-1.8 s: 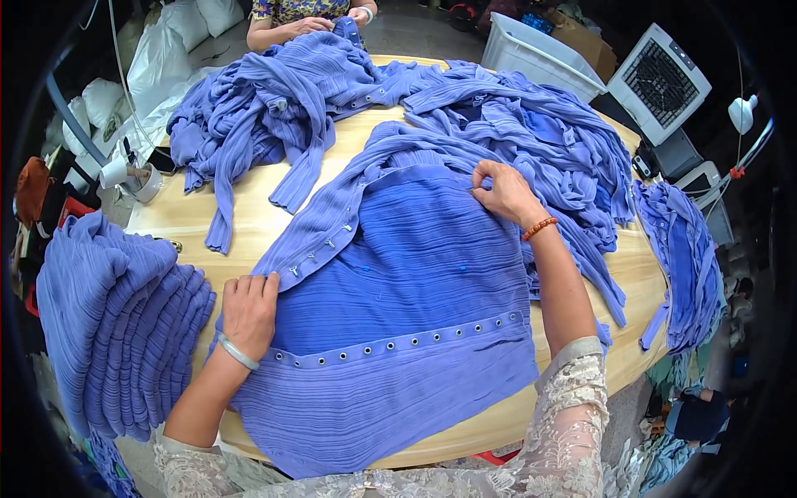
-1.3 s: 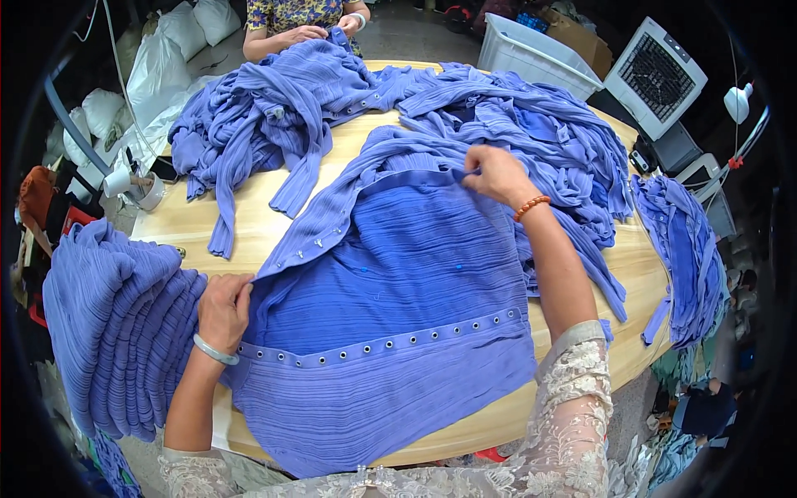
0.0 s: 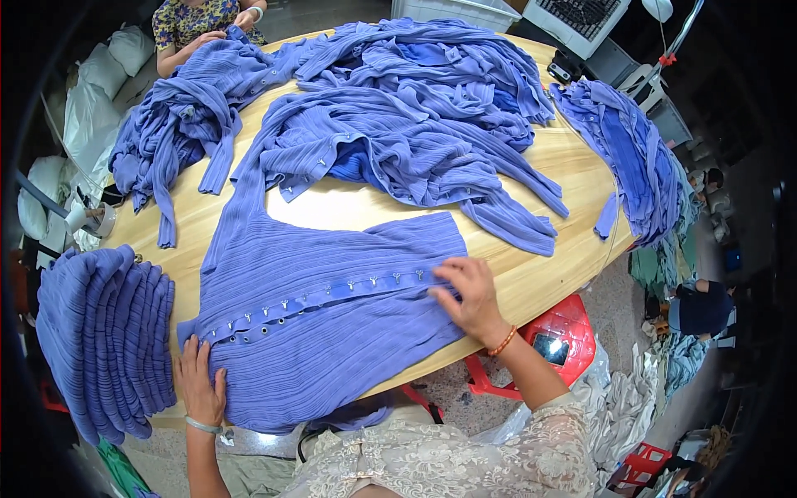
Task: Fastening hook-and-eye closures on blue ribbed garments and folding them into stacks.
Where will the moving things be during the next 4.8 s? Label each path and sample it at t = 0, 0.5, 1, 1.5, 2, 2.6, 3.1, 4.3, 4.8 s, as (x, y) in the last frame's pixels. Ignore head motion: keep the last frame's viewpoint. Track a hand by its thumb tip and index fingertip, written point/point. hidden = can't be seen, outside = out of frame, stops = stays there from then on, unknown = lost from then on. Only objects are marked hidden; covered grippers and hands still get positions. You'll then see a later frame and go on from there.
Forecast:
blue ribbed top with hook-and-eye closures: (324, 311) (329, 307) (340, 286) (331, 277) (316, 294) (310, 290) (320, 288) (327, 302) (308, 307)
left hand: (216, 370)/(202, 343) (267, 244)/(282, 222) (251, 227)/(257, 216) (412, 274)/(416, 255) (434, 266)/(430, 252) (437, 250)/(435, 239) (450, 278)/(449, 270) (437, 270)/(447, 241) (214, 356)/(206, 336)
right hand: (438, 286)/(439, 269) (438, 229)/(444, 222) (460, 189)/(463, 179) (449, 270)/(458, 266) (453, 274)/(462, 262) (465, 273)/(473, 272) (473, 277)/(480, 267) (489, 282)/(493, 270) (441, 256)/(433, 233)

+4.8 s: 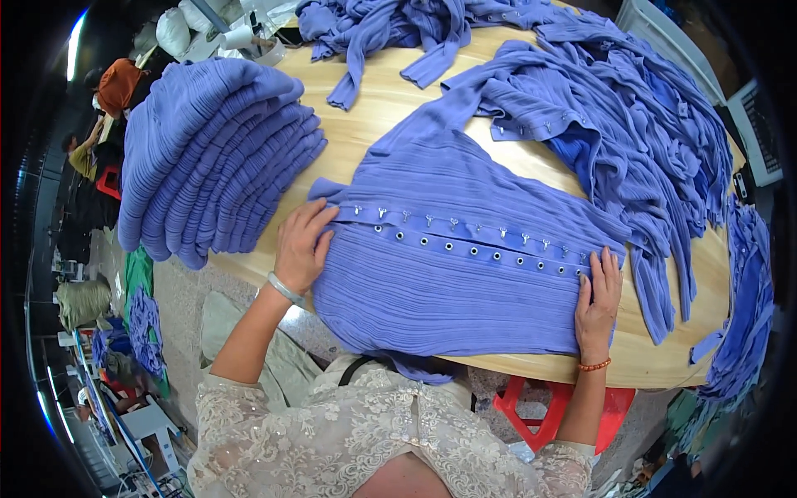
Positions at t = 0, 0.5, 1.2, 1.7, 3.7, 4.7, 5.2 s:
blue ribbed top with hook-and-eye closures: (458, 247) (474, 261) (444, 255) (461, 247) (454, 252) (461, 260) (463, 251)
left hand: (328, 234)/(333, 211) (362, 271)/(361, 224) (339, 303)/(333, 265) (323, 238)/(316, 227) (339, 206)/(338, 215) (328, 208)/(339, 208) (329, 206)/(333, 211)
right hand: (588, 279)/(595, 255) (568, 281)/(582, 249) (518, 300)/(522, 267) (382, 249)/(380, 243) (336, 248)/(339, 242) (335, 209)/(343, 215) (335, 207)/(346, 214)

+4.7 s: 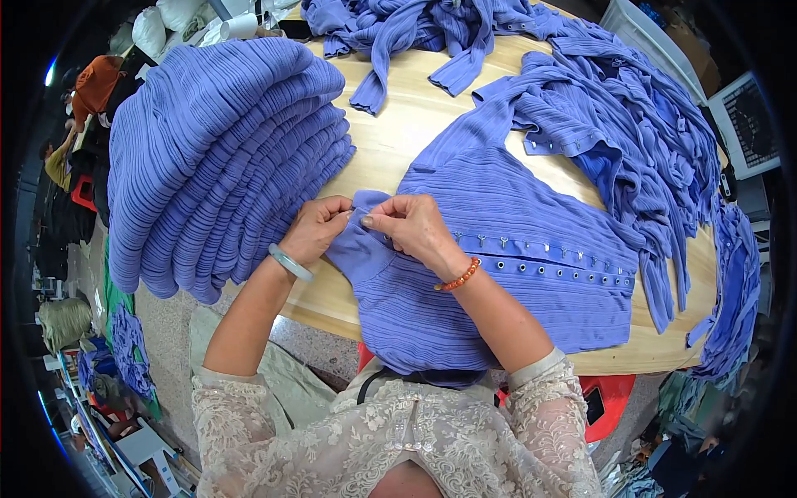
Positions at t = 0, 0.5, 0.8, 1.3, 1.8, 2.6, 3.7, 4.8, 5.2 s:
left hand: (353, 216)/(364, 216) (352, 214)/(356, 219) (351, 217)/(360, 220) (362, 215)/(368, 217) (392, 216)/(385, 210) (375, 219)/(382, 212) (409, 211)/(416, 197) (399, 220)/(398, 219) (401, 222)/(399, 222)
right hand: (365, 218)/(372, 224) (364, 215)/(374, 223) (361, 220)/(372, 228) (376, 229)/(387, 233) (388, 248)/(392, 243) (390, 224)/(394, 226) (411, 243)/(415, 237) (408, 232)/(419, 234) (410, 231)/(416, 233)

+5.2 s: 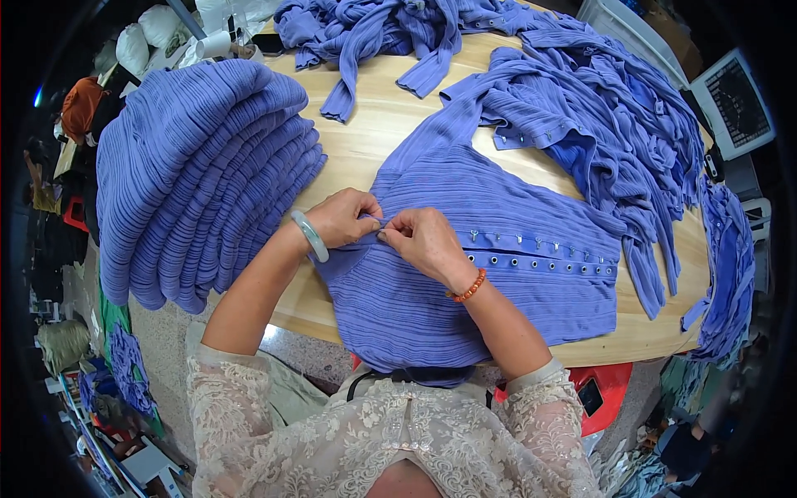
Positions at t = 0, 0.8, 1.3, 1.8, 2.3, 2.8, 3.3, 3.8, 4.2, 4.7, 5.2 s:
blue ribbed top with hook-and-eye closures: (483, 259) (472, 257) (462, 257) (463, 255) (468, 254) (478, 255) (465, 255) (465, 256) (462, 256) (476, 259) (482, 251)
left hand: (376, 226)/(374, 226) (338, 225)/(340, 208) (337, 237)/(334, 214) (347, 228)/(346, 221) (346, 227)/(344, 221) (340, 226)/(339, 219) (345, 226)/(342, 221) (345, 225)/(343, 220) (343, 223)/(340, 217) (343, 230)/(350, 210) (352, 223)/(349, 220)
right hand: (384, 235)/(391, 236) (378, 246)/(381, 230) (364, 241)/(364, 230) (365, 235)/(367, 230) (364, 233)/(367, 229) (355, 231)/(363, 227) (358, 241)/(366, 236) (367, 246)/(363, 241) (359, 237)/(365, 227) (354, 239)/(360, 235) (361, 235)/(367, 228)

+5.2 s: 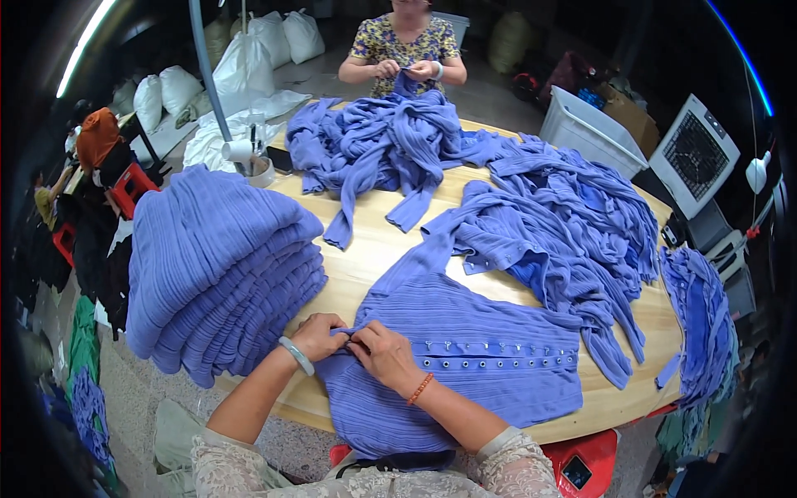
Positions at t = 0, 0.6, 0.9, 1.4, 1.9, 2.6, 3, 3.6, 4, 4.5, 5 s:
left hand: (344, 336)/(340, 332) (344, 338)/(340, 337) (350, 340)/(349, 337) (335, 326)/(332, 321) (341, 359)/(342, 340) (375, 343)/(376, 339) (376, 344)/(380, 340) (376, 346)/(377, 345) (373, 347)/(376, 343) (373, 344)/(375, 342) (397, 347)/(400, 338)
right hand: (352, 345)/(357, 340) (356, 346)/(359, 343) (360, 348)/(366, 346) (359, 351)/(361, 335) (406, 376)/(404, 364) (386, 359)/(391, 350) (390, 359)/(393, 353) (388, 356)/(395, 351) (388, 351)/(396, 351) (389, 353)/(397, 352) (408, 362)/(411, 359)

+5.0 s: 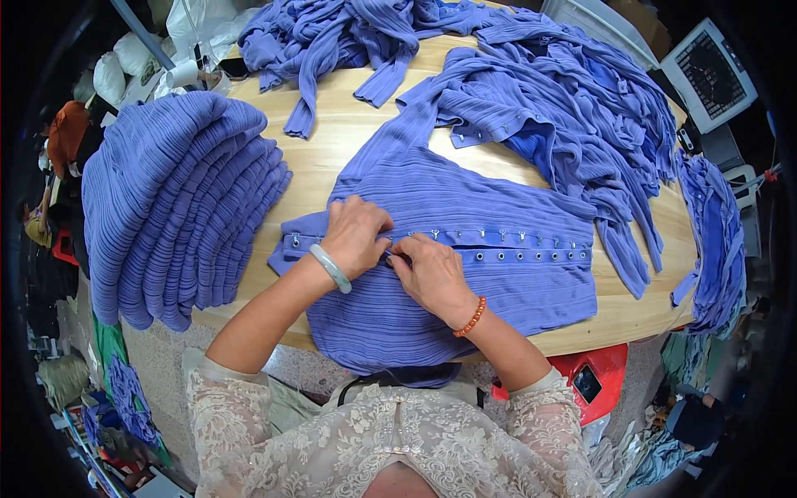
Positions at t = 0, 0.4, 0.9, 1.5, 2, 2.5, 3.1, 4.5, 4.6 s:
left hand: (382, 240)/(385, 229) (383, 238)/(384, 238) (382, 237)/(382, 235) (400, 236)/(402, 236) (400, 234)/(399, 232) (401, 236)/(398, 237) (408, 236)/(405, 230) (443, 235)/(441, 235) (443, 236)/(440, 236)
right hand: (395, 257)/(399, 253) (393, 249)/(401, 245) (401, 261)/(408, 257) (414, 248)/(421, 242) (412, 250)/(421, 247) (412, 249)/(421, 245) (439, 264)/(443, 258) (454, 247)/(462, 245) (454, 247)/(462, 246)

